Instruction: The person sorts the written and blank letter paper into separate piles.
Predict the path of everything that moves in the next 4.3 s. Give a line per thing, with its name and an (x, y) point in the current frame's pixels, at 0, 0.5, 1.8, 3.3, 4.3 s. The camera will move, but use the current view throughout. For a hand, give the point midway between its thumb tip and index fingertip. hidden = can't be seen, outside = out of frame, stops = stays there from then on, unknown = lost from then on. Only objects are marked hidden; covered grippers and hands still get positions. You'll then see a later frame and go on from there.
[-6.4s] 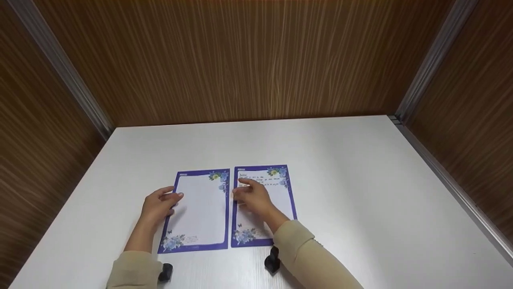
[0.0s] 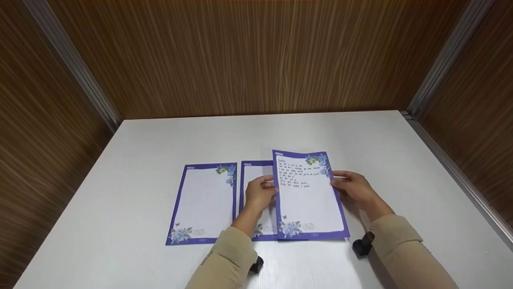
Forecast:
written purple-bordered letter paper: (308, 195) (319, 197) (335, 197) stops
left hand: (280, 182) (293, 183) (308, 183) (312, 182) (294, 173)
right hand: (336, 175) (346, 176) (363, 177) (370, 174) (358, 163)

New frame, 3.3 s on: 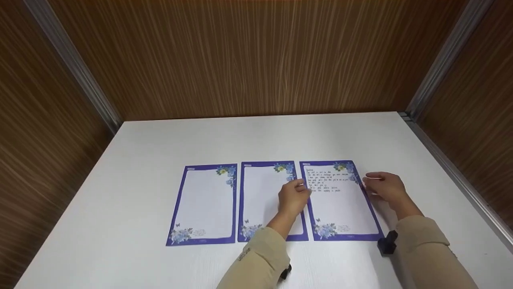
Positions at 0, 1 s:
left hand: (312, 183) (293, 174)
right hand: (369, 174) (358, 164)

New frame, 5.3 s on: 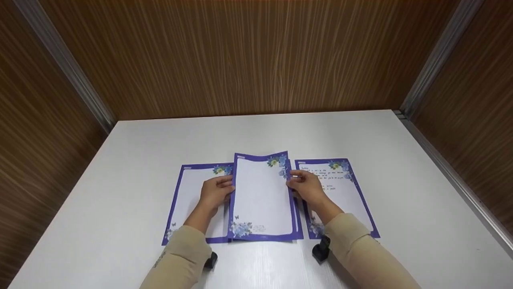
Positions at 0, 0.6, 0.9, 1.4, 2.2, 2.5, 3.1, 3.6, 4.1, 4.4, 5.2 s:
blank purple-bordered letter paper: (262, 197) (249, 195) (242, 195) (230, 197) (214, 199) (209, 199) (204, 200) stops
left hand: (237, 180) (224, 181) (216, 181) (203, 183) (188, 185) (183, 186) (177, 187) (178, 189) (177, 188) (176, 185) (204, 179)
right hand: (292, 176) (282, 176) (275, 176) (262, 177) (247, 180) (243, 181) (238, 182) (239, 181) (240, 181) (241, 179) (258, 171)

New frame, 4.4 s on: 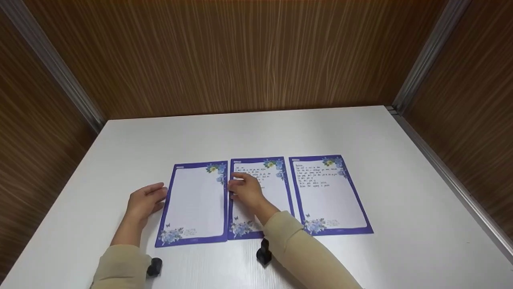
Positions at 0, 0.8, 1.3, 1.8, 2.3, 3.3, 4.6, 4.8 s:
left hand: (169, 185) (198, 178) (216, 177) (229, 177) (235, 178) (234, 177) (237, 181) (240, 181)
right hand: (235, 178) (252, 169) (265, 167) (279, 164) (294, 165) (297, 166) (293, 173) (297, 172)

